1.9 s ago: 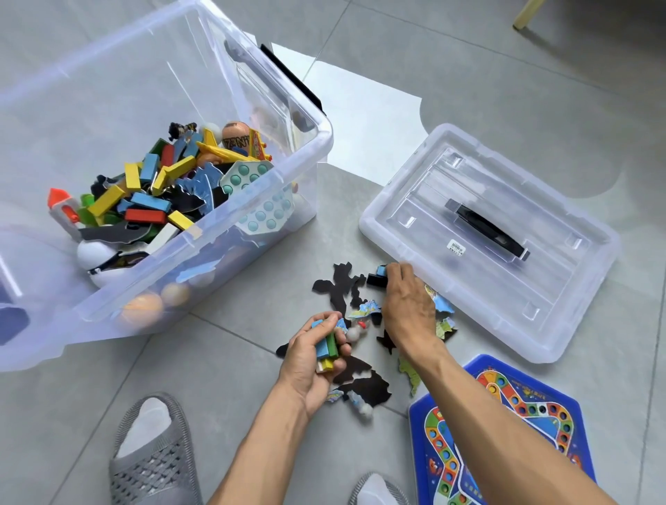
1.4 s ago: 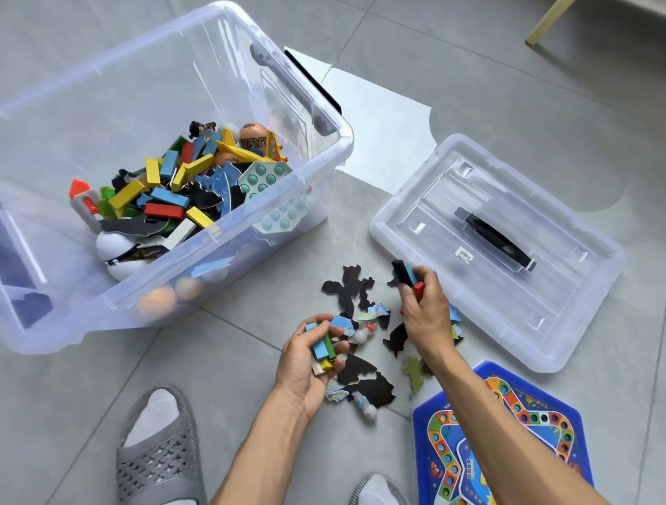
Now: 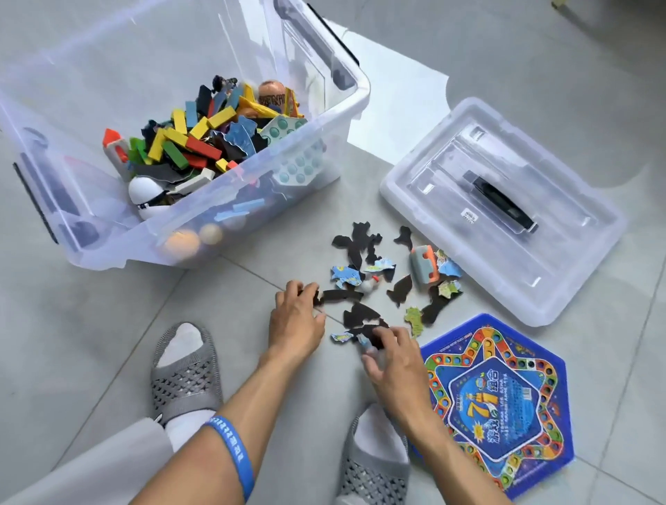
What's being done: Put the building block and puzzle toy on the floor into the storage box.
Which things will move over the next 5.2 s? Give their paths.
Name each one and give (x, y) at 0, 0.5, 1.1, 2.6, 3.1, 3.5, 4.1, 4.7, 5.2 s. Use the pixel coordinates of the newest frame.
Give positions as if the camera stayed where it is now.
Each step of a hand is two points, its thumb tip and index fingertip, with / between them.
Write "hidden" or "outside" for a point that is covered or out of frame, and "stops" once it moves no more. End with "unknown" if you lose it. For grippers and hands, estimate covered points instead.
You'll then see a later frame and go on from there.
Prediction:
orange and gray toy: (425, 264) (425, 264) (425, 264) (217, 93) (212, 105) stops
small gray and blue figurine: (367, 346) (370, 343) hidden hidden (231, 150) stops
small white and red figurine: (369, 283) (369, 283) hidden (148, 98) (192, 140) stops
bunch of small black puzzle pieces: hidden hidden hidden (296, 379) (320, 355) (320, 352) (331, 325) (342, 299) (345, 300)
bunch of black and green puzzle pieces: (373, 333) (373, 333) (373, 333) (373, 333) (371, 335) (368, 336) (396, 322) (409, 316) (422, 313)
left hand: (319, 312)/(317, 290) (307, 319)/(316, 312) (377, 294)/(375, 280) outside/(65, 62) (329, 360)/(326, 336) (334, 352)/(330, 349) (377, 322)/(374, 321) (339, 306)/(339, 293) (337, 314)/(329, 302)
right hand: (366, 354)/(372, 340) (375, 353)/(364, 334) (451, 286)/(448, 283) (248, 76)/(250, 83) (371, 349)/(378, 332) (371, 341)/(383, 341) (396, 329)/(397, 327) (405, 326)/(418, 311) (411, 318)/(425, 310)

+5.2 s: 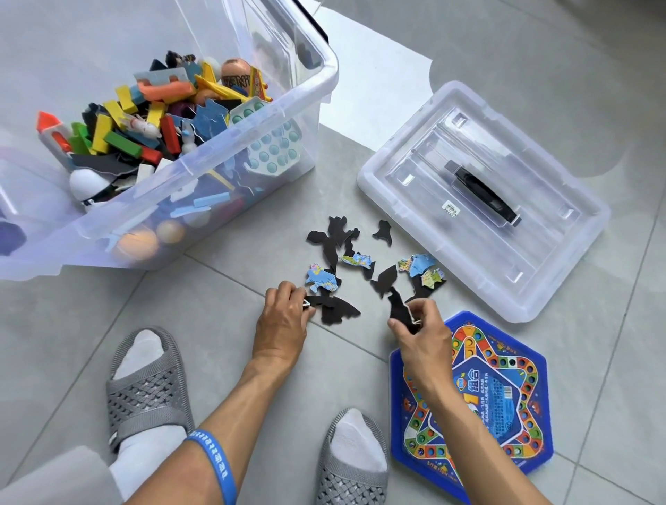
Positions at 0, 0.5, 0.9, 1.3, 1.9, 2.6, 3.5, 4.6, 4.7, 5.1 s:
bunch of small black puzzle pieces: (317, 303) (337, 305) (350, 306) (345, 304) hidden hidden hidden hidden hidden hidden
bunch of black and green puzzle pieces: (403, 311) (418, 287) (404, 292) (392, 289) (212, 70) (246, 78) stops
blue patterned puzzle piece: (323, 279) (323, 279) (323, 279) (323, 279) (323, 279) (334, 276) (329, 282) (320, 302) (315, 301) (287, 303)
bunch of blue and black puzzle pieces: (418, 264) (418, 264) (418, 264) (418, 264) (418, 264) (418, 264) (386, 245) (383, 268) (381, 269) (381, 278)
left hand: (312, 315)/(303, 303) (331, 308)/(329, 289) (335, 324)/(339, 297) (343, 307)/(334, 300) (26, 17)/(76, 38) (335, 288)/(325, 263) (331, 288)/(327, 264) (329, 305)/(325, 304) (326, 305)/(321, 306) (302, 305)/(299, 300)
right hand: (390, 319)/(404, 310) (407, 294)/(430, 293) (396, 304)/(405, 299) (383, 304)/(381, 303) (234, 52)/(231, 73) (364, 277)/(379, 274) (375, 258)/(384, 233) (386, 270)/(393, 269) (386, 274)/(390, 271) (372, 285)/(377, 269)

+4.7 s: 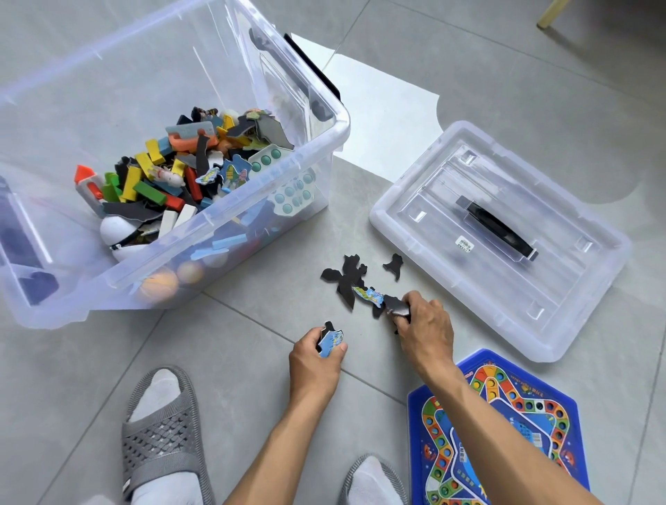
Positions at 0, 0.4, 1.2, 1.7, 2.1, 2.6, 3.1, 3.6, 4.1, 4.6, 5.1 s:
blue patterned puzzle piece: (330, 340) (302, 343) hidden hidden hidden hidden hidden hidden hidden hidden hidden
large black puzzle pieces: (346, 277) (346, 277) (346, 277) (353, 280) (337, 300) (327, 308) (327, 306) (328, 307) (154, 193) hidden hidden
bunch of narrow black-backed puzzle pieces: (368, 297) (368, 297) (368, 297) (364, 294) (379, 301) (386, 274) (376, 287) (378, 324) (251, 155) hidden hidden
left hand: (341, 344)/(336, 345) (317, 345)/(314, 341) (200, 181)/(176, 155) (342, 284)/(365, 261) (339, 304)/(326, 285) (329, 312)/(324, 300) (329, 313)/(325, 301) (329, 313)/(325, 300) (143, 192)/(127, 174) (230, 274)/(184, 225) (431, 418)/(417, 358)
right hand: (401, 311)/(405, 308) (388, 323)/(392, 307) (359, 202)/(348, 202) (362, 306)/(369, 297) (376, 313)/(381, 309) (384, 277)/(397, 273) (379, 296)/(383, 292) (377, 332)/(383, 327) (207, 162)/(231, 165) (431, 400)/(442, 381) (508, 475)/(574, 469)

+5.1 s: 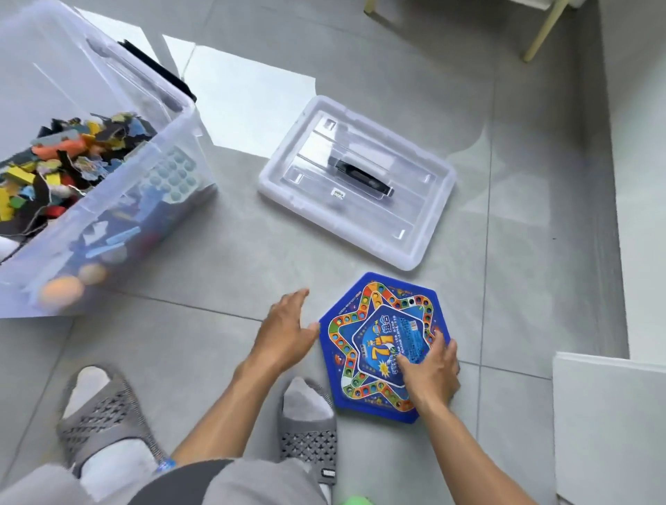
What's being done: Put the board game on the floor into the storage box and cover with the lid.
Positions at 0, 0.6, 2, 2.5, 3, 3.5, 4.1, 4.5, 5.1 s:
clear lid with black handle: (358, 181) (358, 181) (358, 181) (358, 181) (358, 181) (360, 203) (144, 70) (57, 259) (58, 275)
blue hexagonal board game: (383, 347) (360, 324) (175, 171) (88, 240) (103, 267) stops
left hand: (318, 322)/(305, 286) (306, 342)/(300, 327) (64, 314)/(65, 301) (25, 374)/outside (142, 309)/(141, 288) (143, 298)/(140, 272) (113, 328)/(106, 308) outside outside
right hand: (396, 355)/(438, 336) (397, 336)/(418, 337) (244, 160)/(240, 158) (113, 227)/(114, 227) (230, 188)/(224, 171) (344, 252)/(342, 242) (207, 169)/(200, 136) (126, 349)/(83, 338) (87, 326)/(89, 273)

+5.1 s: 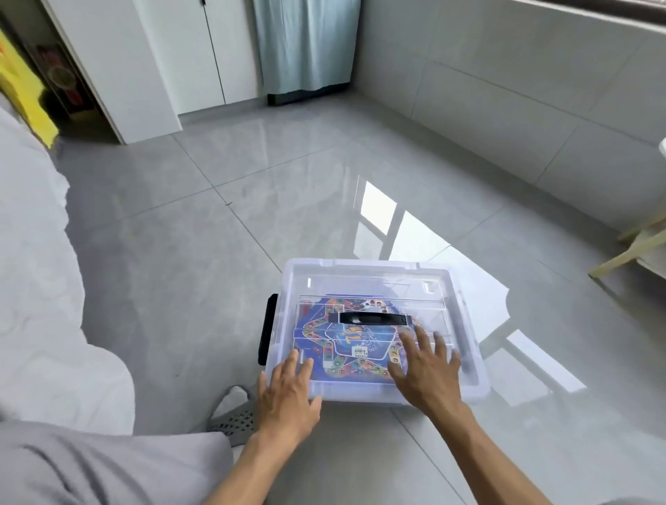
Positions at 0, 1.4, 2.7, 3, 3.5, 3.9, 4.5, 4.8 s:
clear plastic storage box: (373, 338) (373, 338) (368, 316) (388, 245) outside outside (375, 16) (372, 43)
clear lid with black handle: (375, 326) (367, 330) (368, 312) (388, 252) (411, 38) (413, 17) (375, 30) (372, 52)
blue hexagonal board game: (356, 339) (356, 339) (357, 322) (371, 264) (387, 55) (397, 29) (368, 41) (364, 63)
left hand: (319, 388)/(307, 349) (366, 362)/(351, 326) (295, 277)/(288, 285) (292, 189)/(284, 204) outside outside outside (337, 13)/(334, 15)
right hand: (389, 362)/(397, 336) (467, 342)/(491, 344) (447, 301)/(450, 307) (489, 206)/(492, 219) outside outside outside (416, 23)/(422, 31)

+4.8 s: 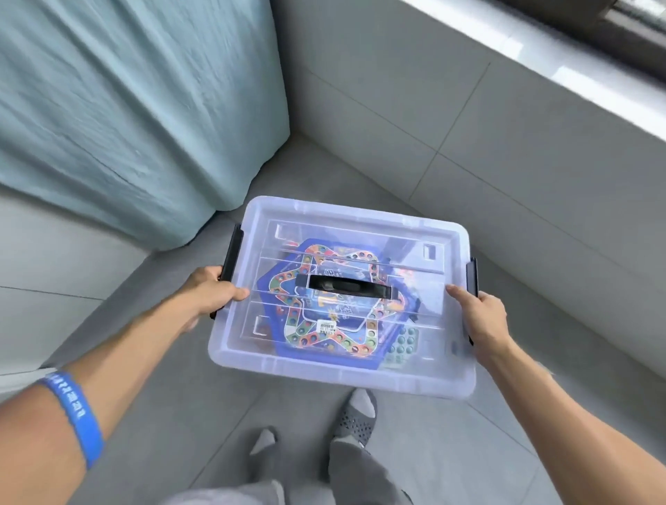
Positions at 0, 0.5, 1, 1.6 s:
clear plastic storage box: (347, 300) (330, 212) (323, 193) (319, 166)
clear lid with black handle: (347, 293) (331, 207) (323, 187) (319, 160)
blue hexagonal board game: (335, 302) (321, 213) (315, 191) (311, 162)
left hand: (250, 287)/(244, 280) (268, 201)/(265, 194) (306, 215)/(298, 186) (292, 187)/(295, 159)
right hand: (447, 279)/(460, 292) (392, 204)/(400, 221) (375, 193)/(377, 205) (367, 173)/(366, 184)

